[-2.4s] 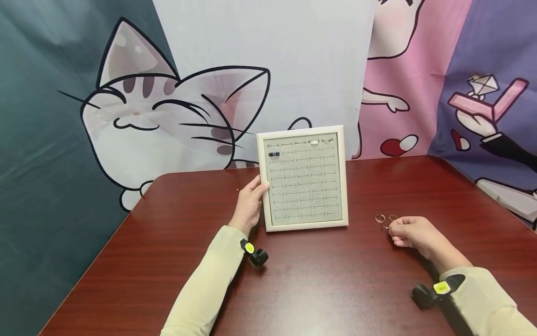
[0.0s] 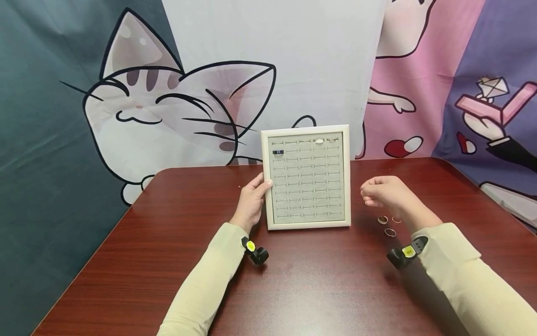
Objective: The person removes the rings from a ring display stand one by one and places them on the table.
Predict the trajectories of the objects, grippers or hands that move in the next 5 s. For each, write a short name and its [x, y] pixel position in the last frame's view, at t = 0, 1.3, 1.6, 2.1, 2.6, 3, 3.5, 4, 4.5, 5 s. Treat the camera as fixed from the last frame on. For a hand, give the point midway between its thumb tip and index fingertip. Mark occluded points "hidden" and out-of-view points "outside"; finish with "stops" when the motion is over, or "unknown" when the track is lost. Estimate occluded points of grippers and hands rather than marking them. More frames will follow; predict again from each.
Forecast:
right hand: [362, 191] [327, 150] [322, 144] [319, 142] [319, 143] [321, 144] stops

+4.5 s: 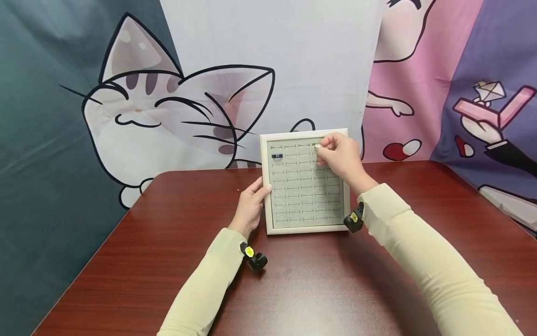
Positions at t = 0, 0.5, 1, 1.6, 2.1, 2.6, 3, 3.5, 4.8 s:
wide shiny band ring: [317, 146] [318, 147] [319, 147] [329, 142] [345, 149] [359, 157] [368, 168] [374, 171] [393, 198]
right hand: [320, 148] [321, 149] [323, 152] [331, 151] [344, 157] [357, 165] [364, 174] [370, 178] [391, 204]

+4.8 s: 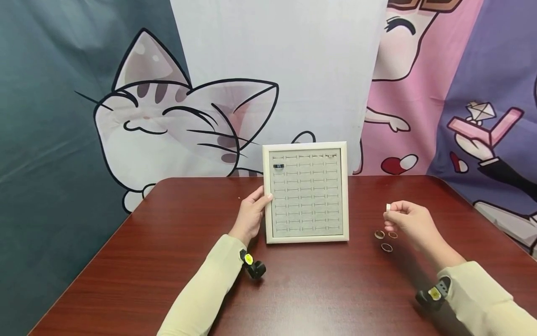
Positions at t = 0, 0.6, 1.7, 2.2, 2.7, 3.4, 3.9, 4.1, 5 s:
wide shiny band ring: [388, 207] [401, 224] [401, 243] [397, 247] stops
right hand: [387, 214] [400, 231] [403, 252] [402, 253] [400, 248] [386, 228] [370, 217] [363, 212] [346, 186]

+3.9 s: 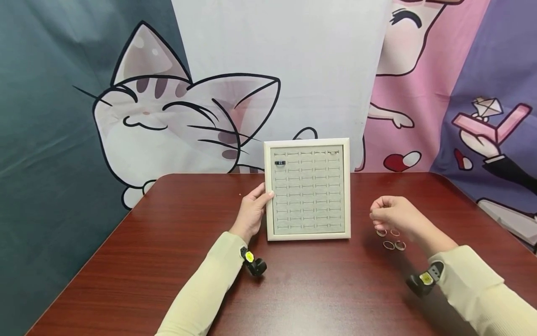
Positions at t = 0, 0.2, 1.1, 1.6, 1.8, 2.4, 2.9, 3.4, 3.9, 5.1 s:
right hand: [373, 215] [365, 211] [349, 183] [343, 170] [343, 165] [336, 154] stops

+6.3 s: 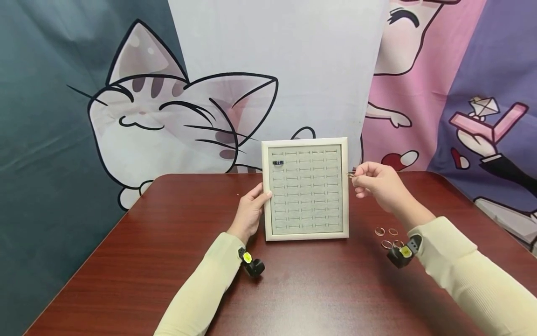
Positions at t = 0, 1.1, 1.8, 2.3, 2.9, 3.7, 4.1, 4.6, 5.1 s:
ornate gold ring: [352, 175] [363, 203] [370, 217] [374, 223] [380, 231] [394, 247] [395, 249] [397, 253] [400, 259]
right hand: [354, 181] [366, 206] [373, 222] [378, 228] [385, 236] [399, 251] [399, 256] [400, 260] [404, 263]

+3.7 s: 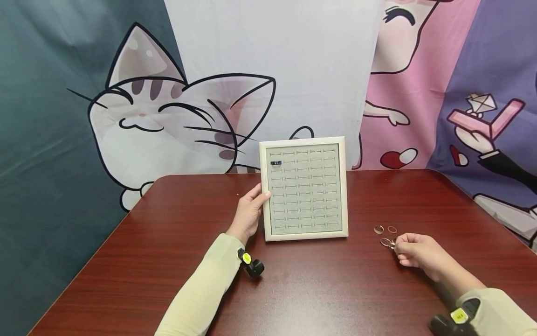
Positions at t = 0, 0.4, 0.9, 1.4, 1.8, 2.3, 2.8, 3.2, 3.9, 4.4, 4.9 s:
ornate gold ring: [393, 245] [393, 247] [395, 251] [399, 256] stops
right hand: [397, 248] [397, 253] [399, 258] [403, 260] [401, 262] [396, 241] [381, 224] [375, 223] [361, 223] [361, 222] [353, 218]

